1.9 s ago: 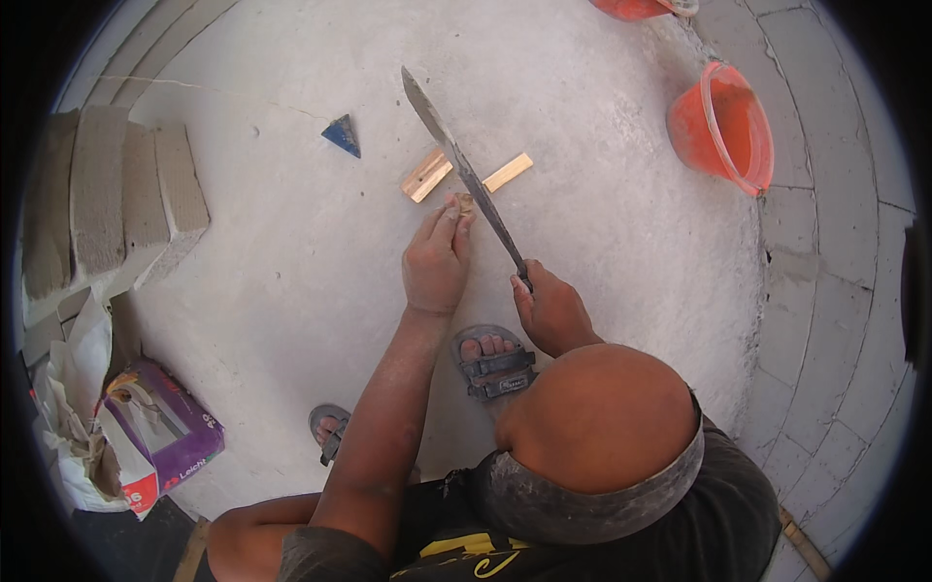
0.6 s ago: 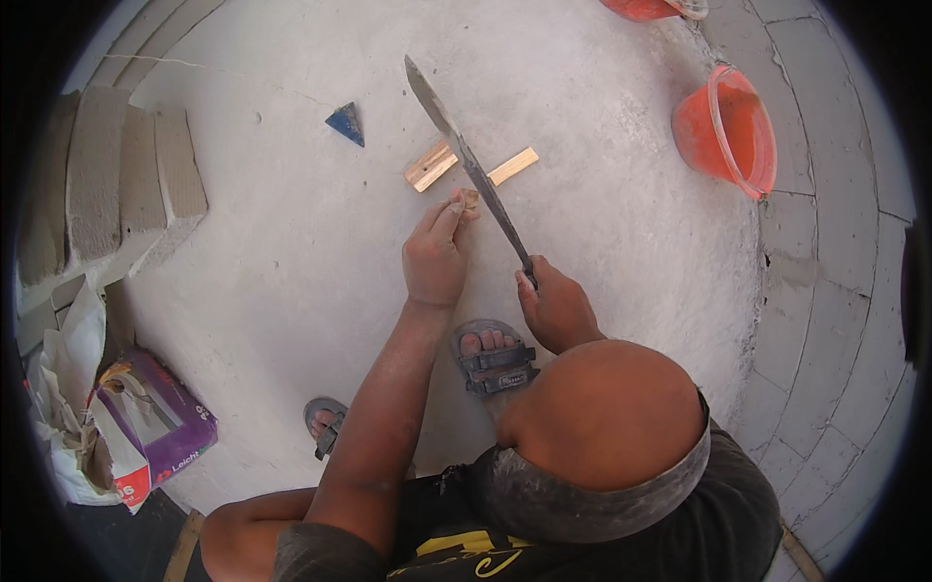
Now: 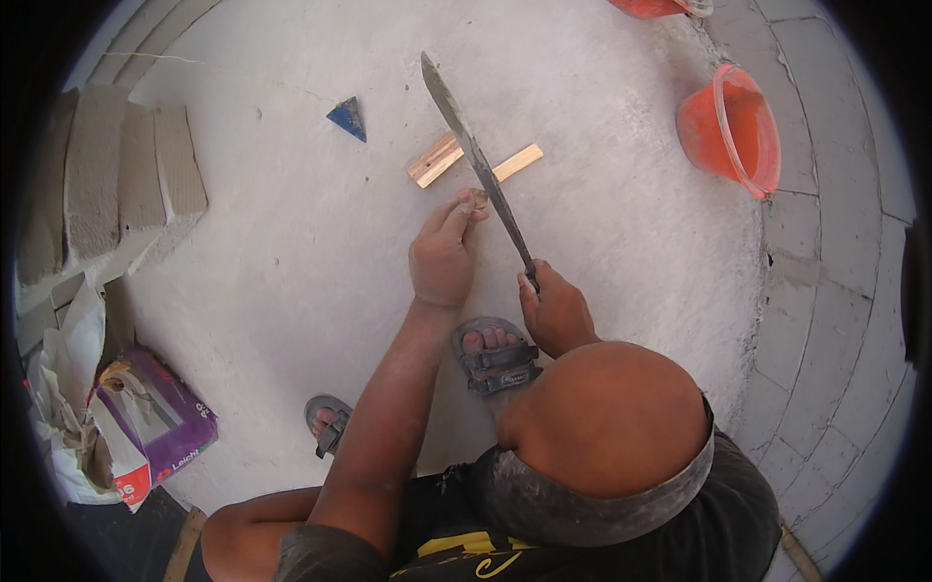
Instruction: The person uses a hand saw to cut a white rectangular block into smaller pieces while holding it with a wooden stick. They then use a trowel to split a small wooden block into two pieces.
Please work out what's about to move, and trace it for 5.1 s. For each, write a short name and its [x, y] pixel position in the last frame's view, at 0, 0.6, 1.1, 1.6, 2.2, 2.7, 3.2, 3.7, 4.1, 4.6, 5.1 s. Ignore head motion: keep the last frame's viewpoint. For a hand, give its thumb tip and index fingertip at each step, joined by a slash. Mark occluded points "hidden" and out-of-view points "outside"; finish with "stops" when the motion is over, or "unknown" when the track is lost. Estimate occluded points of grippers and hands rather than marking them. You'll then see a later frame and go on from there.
machete with wooden handle: [489, 183] [475, 185] [473, 187] [470, 192] [488, 183] [518, 170] [463, 187] [477, 179] [458, 178] stops
small brown wooden block: [476, 202] [468, 200] [468, 200] [468, 200] [464, 196] [441, 149] [454, 164] stops
thick split wooden block: [435, 160] [435, 160] [435, 160] [435, 160] [435, 160] [398, 127] [392, 139] stops
left hand: [469, 214]/[470, 198] [451, 180]/[440, 179] [475, 50]/[456, 19] [489, 69]/[463, 48] [478, 194]/[452, 203] [437, 143]/[415, 154] [449, 174]/[439, 183] [455, 159]/[443, 176] [447, 158]/[440, 172] [440, 177]/[432, 172] [434, 180]/[436, 172]
right hand: [521, 282]/[530, 271] [522, 273]/[533, 266] [526, 283]/[538, 276] [512, 277]/[523, 271] [515, 277]/[524, 275] [524, 260]/[531, 260] [514, 280]/[524, 270] [515, 266]/[527, 258] [513, 270]/[522, 260] [522, 272]/[532, 262] [529, 269]/[538, 259]

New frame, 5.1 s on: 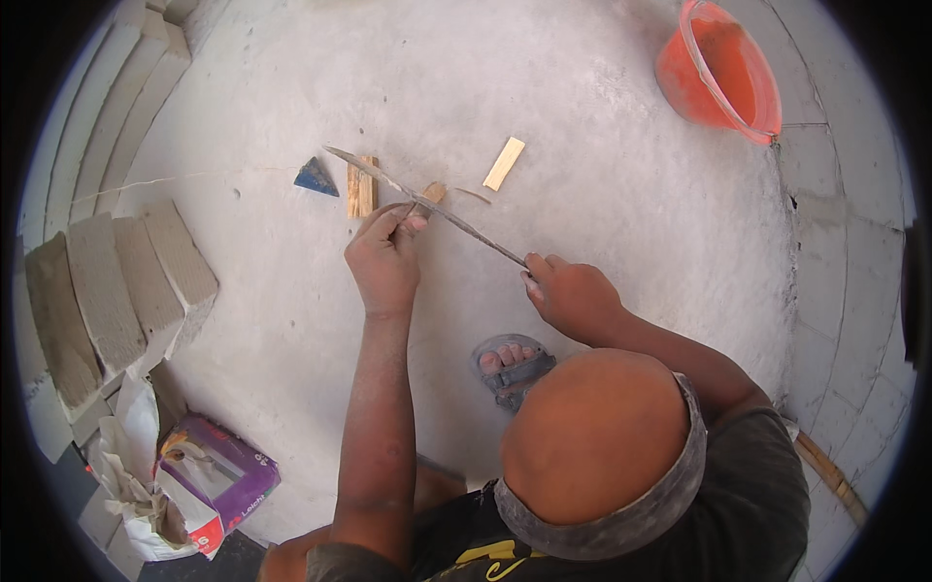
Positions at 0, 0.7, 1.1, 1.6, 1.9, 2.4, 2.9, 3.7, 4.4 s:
machete with wooden handle: [443, 212] [465, 208] [467, 200] [464, 188] [465, 187] [470, 191] [475, 198] [473, 207] [477, 226]
small brown wooden block: [428, 199] [432, 207] [435, 194] [436, 192] [437, 192] [443, 190] [442, 196] [433, 211] [481, 247]
left hand: [411, 219]/[411, 210] [428, 217]/[415, 211] [428, 197]/[420, 190] [437, 186]/[427, 184] [439, 188]/[427, 186] [439, 189]/[430, 188] [434, 192]/[429, 192] [427, 207]/[429, 196] [466, 251]/[468, 238]
right hand: [531, 280]/[539, 267] [535, 288]/[545, 276] [541, 285]/[550, 272] [535, 272]/[546, 262] [535, 269]/[547, 260] [531, 272]/[544, 266] [524, 273]/[537, 270] [522, 262]/[543, 233] [490, 265]/[488, 242]

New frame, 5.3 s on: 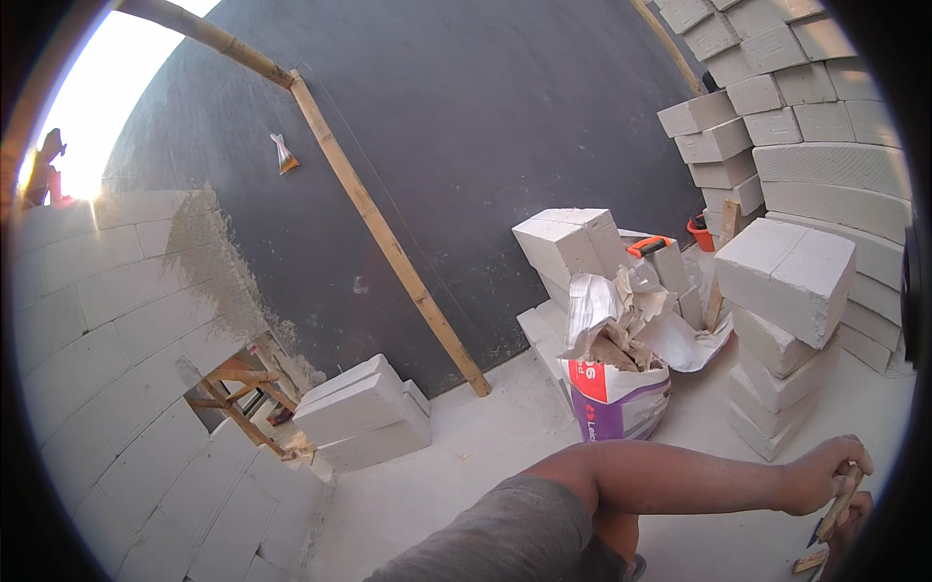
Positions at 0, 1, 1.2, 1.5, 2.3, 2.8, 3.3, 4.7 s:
small brown wooden block: [839, 502] [787, 426] [790, 423] [791, 426] [761, 570] outside hidden outside
left hand: [843, 491]/[865, 466] [783, 411]/[776, 404] [787, 415]/[782, 398] [790, 418]/[790, 398] [767, 567]/[771, 560] outside unknown

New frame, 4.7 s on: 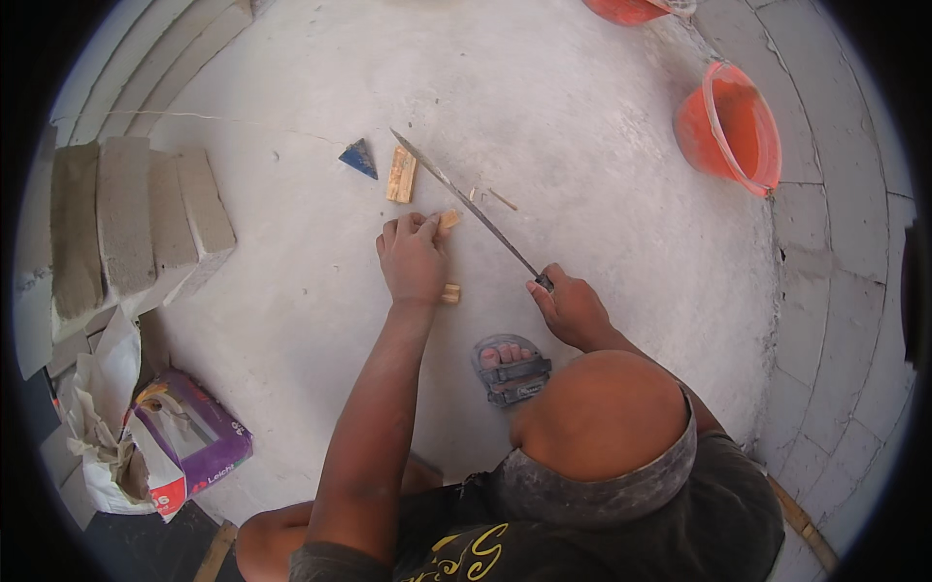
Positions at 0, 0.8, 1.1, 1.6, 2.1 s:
machete with wooden handle: [489, 226] [502, 247] [504, 253] [516, 274] [521, 283]
right hand: [533, 284]/[547, 285] [528, 307]/[540, 312] [529, 311]/[541, 317] [545, 335]/[557, 337] [548, 346]/[561, 348]

